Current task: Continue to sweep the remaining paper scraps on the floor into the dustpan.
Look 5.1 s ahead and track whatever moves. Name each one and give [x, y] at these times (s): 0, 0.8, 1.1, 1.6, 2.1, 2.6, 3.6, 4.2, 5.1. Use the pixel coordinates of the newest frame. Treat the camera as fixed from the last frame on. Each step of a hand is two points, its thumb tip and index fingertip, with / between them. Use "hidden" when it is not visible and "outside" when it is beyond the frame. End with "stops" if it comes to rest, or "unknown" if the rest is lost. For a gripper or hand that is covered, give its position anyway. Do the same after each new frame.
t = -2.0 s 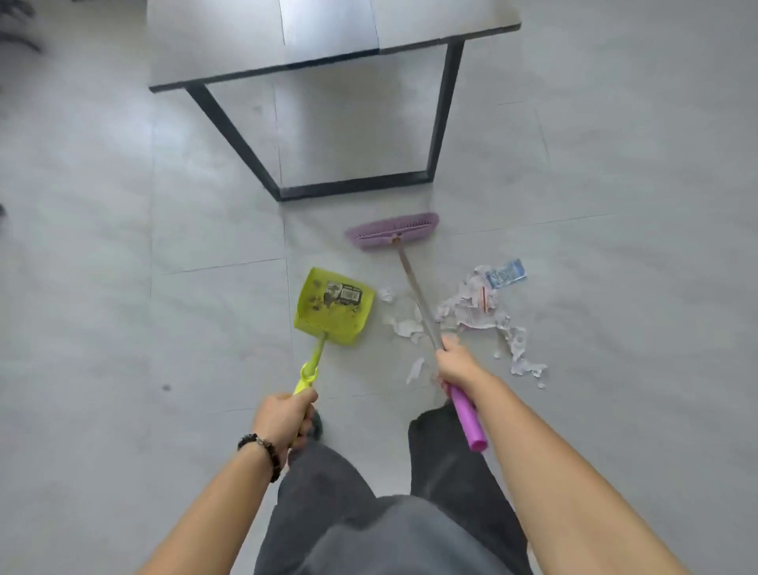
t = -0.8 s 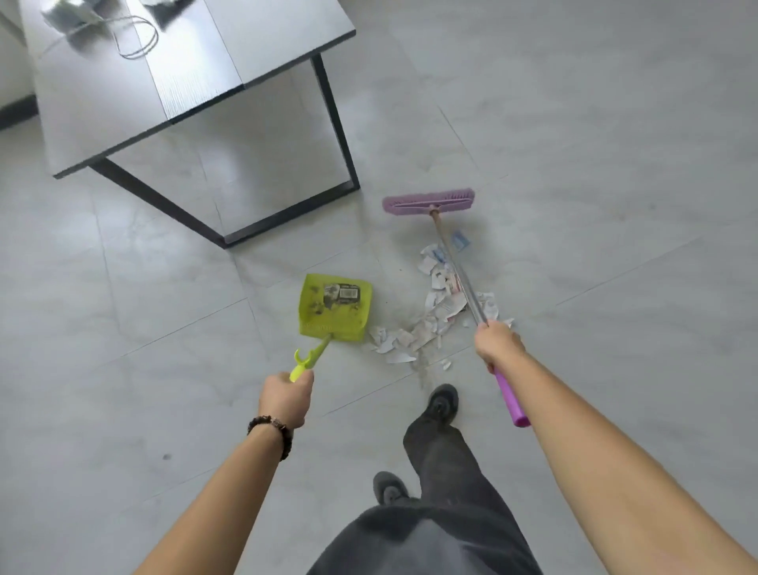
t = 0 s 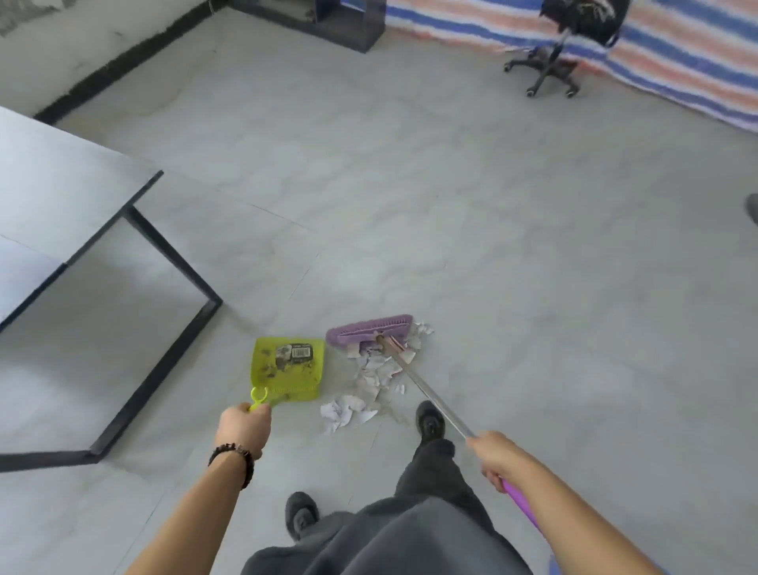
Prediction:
purple broom with metal handle: [424, 388] [387, 447] [386, 499] [356, 521] [383, 520] [415, 483] [407, 541] outside outside
lime green long-handled dustpan: [288, 370] [245, 474] [258, 532] [208, 561] [234, 541] [303, 502] [285, 529] [283, 541] [271, 529]
large pile of white paper scraps: [374, 373] [354, 416] [353, 454] [334, 458] [334, 458] [368, 438] [340, 486] [305, 523] [291, 507]
left hand: [263, 410]/[256, 422] outside/[172, 560] outside outside outside [253, 521]/[254, 522] [257, 508]/[249, 509] [271, 508]/[254, 519] [284, 536]/[283, 539]
right hand: [479, 448]/[479, 461] [403, 530]/[401, 525] outside outside outside [402, 536]/[400, 530] outside outside outside

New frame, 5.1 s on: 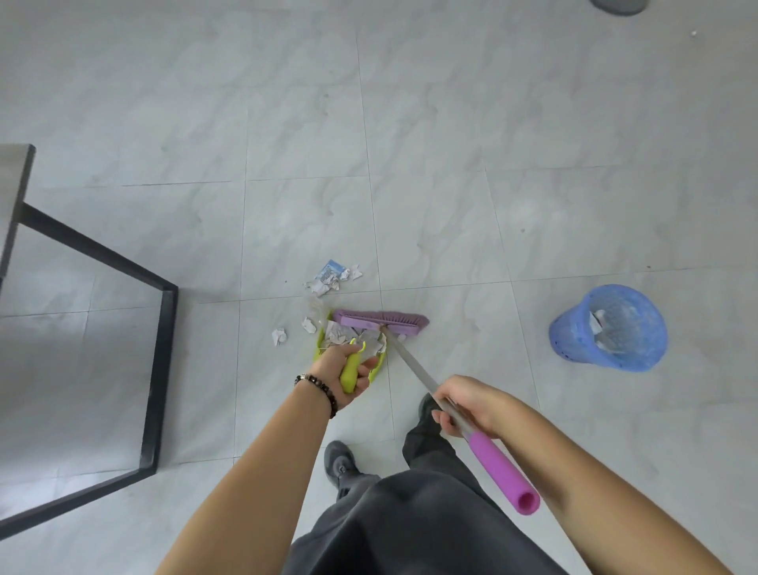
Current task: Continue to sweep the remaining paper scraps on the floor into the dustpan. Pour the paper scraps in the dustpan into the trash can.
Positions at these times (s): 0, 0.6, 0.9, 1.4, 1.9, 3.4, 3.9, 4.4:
purple broom with metal handle: [417, 370] [442, 345] [423, 390] [438, 399] [630, 424] outside outside outside
lime green long-handled dustpan: [351, 353] [359, 377] [363, 384] [358, 384] [545, 316] outside outside outside
large pile of white paper scraps: [355, 341] [360, 371] [365, 376] [360, 375] [542, 306] outside outside outside
left hand: [364, 352]/[364, 355] [344, 394]/[341, 400] [352, 403]/[353, 408] [373, 426]/[370, 430] [502, 431]/[503, 421] [660, 429]/[656, 426] [643, 433]/[632, 424] [647, 437]/[643, 428]
right hand: [443, 402]/[440, 405] [451, 378]/[452, 384] [440, 417]/[446, 422] [459, 420]/[465, 435] [623, 483]/[656, 499] outside outside outside

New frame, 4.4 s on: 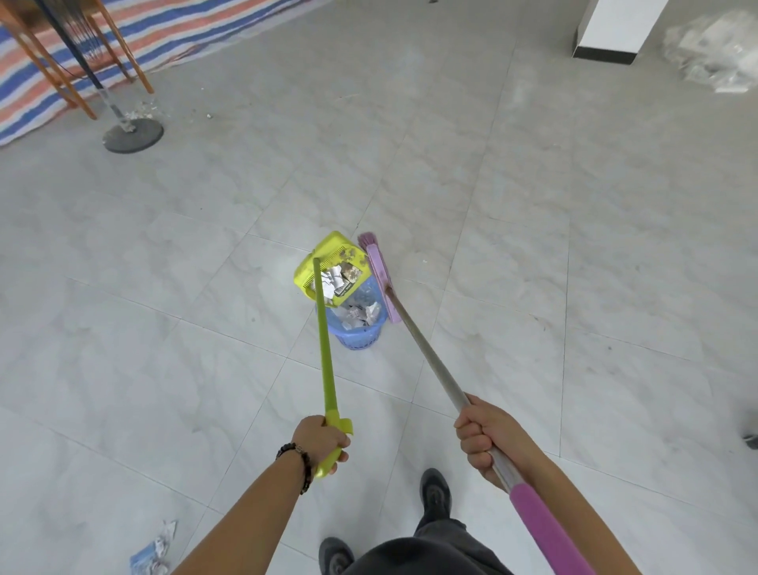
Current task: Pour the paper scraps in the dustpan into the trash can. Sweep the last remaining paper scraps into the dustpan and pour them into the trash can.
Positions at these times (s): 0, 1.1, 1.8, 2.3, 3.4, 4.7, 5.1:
purple broom with metal handle: [435, 362] [420, 370] [428, 367] [334, 344] outside [47, 558] [112, 558]
lime green long-handled dustpan: [333, 270] [330, 267] [346, 237] [150, 280] outside outside outside
large pile of white paper scraps: [349, 299] [351, 314] stops
small bunch of blue and white paper scraps: [152, 554] [152, 554] [152, 554] [152, 554] [152, 554] [152, 554] [116, 565]
left hand: [344, 446]/[344, 437] [333, 421]/[339, 415] [346, 417]/[347, 409] [290, 425]/[284, 423] outside outside outside
right hand: [457, 428]/[470, 411] [445, 431]/[431, 403] [446, 427]/[433, 404] [377, 407]/[353, 362] outside [117, 490]/[120, 493] [162, 525]/[171, 520]

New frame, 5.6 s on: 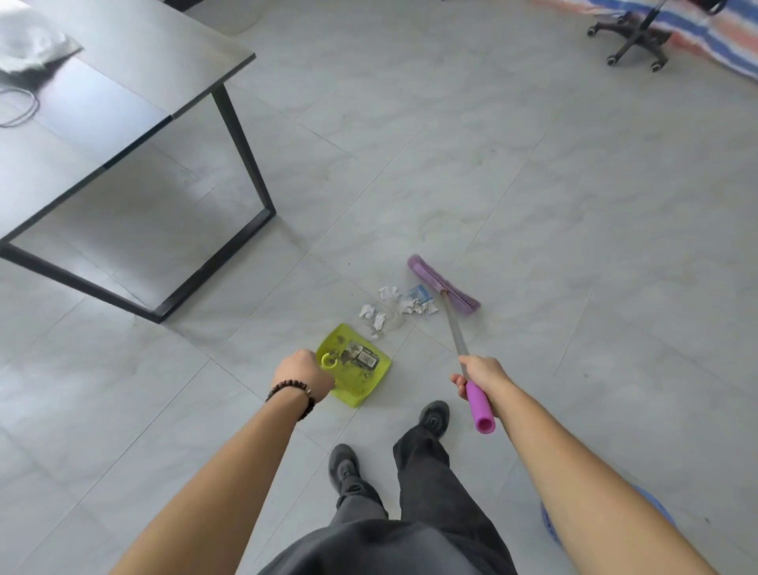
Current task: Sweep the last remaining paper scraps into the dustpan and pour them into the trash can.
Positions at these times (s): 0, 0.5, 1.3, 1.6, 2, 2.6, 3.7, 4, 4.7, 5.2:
purple broom with metal handle: [457, 332] [452, 309] [445, 363] [417, 338] [417, 384] [427, 395] [380, 405] [364, 386] [440, 494] outside
lime green long-handled dustpan: [352, 365] [363, 343] [360, 361] [356, 356] [353, 361] [341, 375] [292, 417] [287, 414] [346, 415] outside
small bunch of blue and white paper scraps: [416, 300] [416, 300] [359, 350] [355, 347] [348, 355] [340, 363] [307, 397] [306, 397] [342, 370] [553, 397]
left hand: [316, 379]/[317, 381] [329, 371]/[327, 371] [325, 363]/[322, 370] [314, 369]/[314, 373] [311, 365]/[310, 374] [336, 387]/[335, 390] [272, 447]/[272, 448] [264, 420]/[276, 442] [367, 461]/[361, 463] outside
right hand: [462, 364]/[460, 367] [451, 348]/[445, 351] [473, 376]/[461, 374] [432, 371]/[424, 376] [438, 410]/[436, 417] [435, 402]/[446, 410] [394, 408]/[396, 420] [372, 408]/[366, 402] [451, 540]/[450, 506] outside

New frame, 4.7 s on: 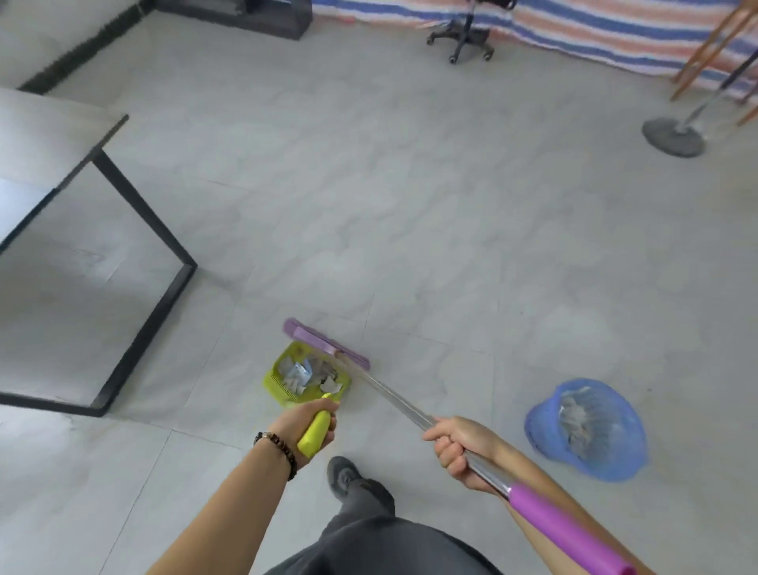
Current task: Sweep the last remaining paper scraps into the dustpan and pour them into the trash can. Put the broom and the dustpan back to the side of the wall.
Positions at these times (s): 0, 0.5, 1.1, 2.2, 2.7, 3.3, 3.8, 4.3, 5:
purple broom with metal handle: [409, 410] [699, 555] outside outside outside outside outside outside hidden
lime green long-handled dustpan: [308, 377] [590, 404] outside outside outside [633, 490] outside outside hidden
small bunch of blue and white paper scraps: [306, 375] [473, 313] [610, 399] [586, 439] [586, 439] [586, 439] [586, 439] hidden hidden
left hand: [339, 408]/[334, 411] [547, 481]/[540, 479] outside/[659, 573] outside/[621, 571] outside outside outside outside unknown
right hand: [427, 439]/[420, 418] outside outside outside outside outside outside outside unknown

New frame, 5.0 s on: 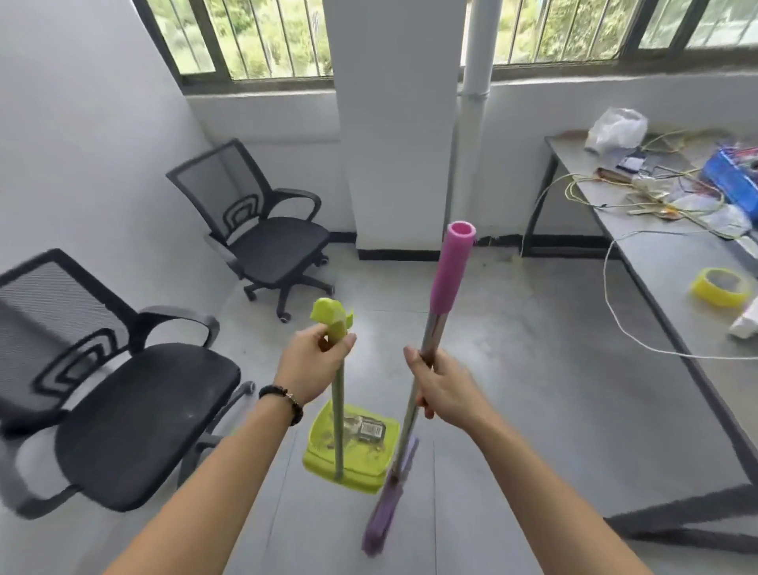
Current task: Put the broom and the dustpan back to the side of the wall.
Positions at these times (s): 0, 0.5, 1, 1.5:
purple broom with metal handle: [416, 391] [369, 213] [399, 147] [411, 127]
lime green long-handled dustpan: [351, 443] [312, 255] [361, 174] [386, 160]
left hand: [355, 332]/[337, 354] [316, 178]/[314, 196] [362, 124]/[354, 125] [384, 134]/[381, 141]
right hand: [407, 346]/[418, 372] [367, 180]/[377, 205] [395, 129]/[400, 152] [406, 113]/[412, 133]

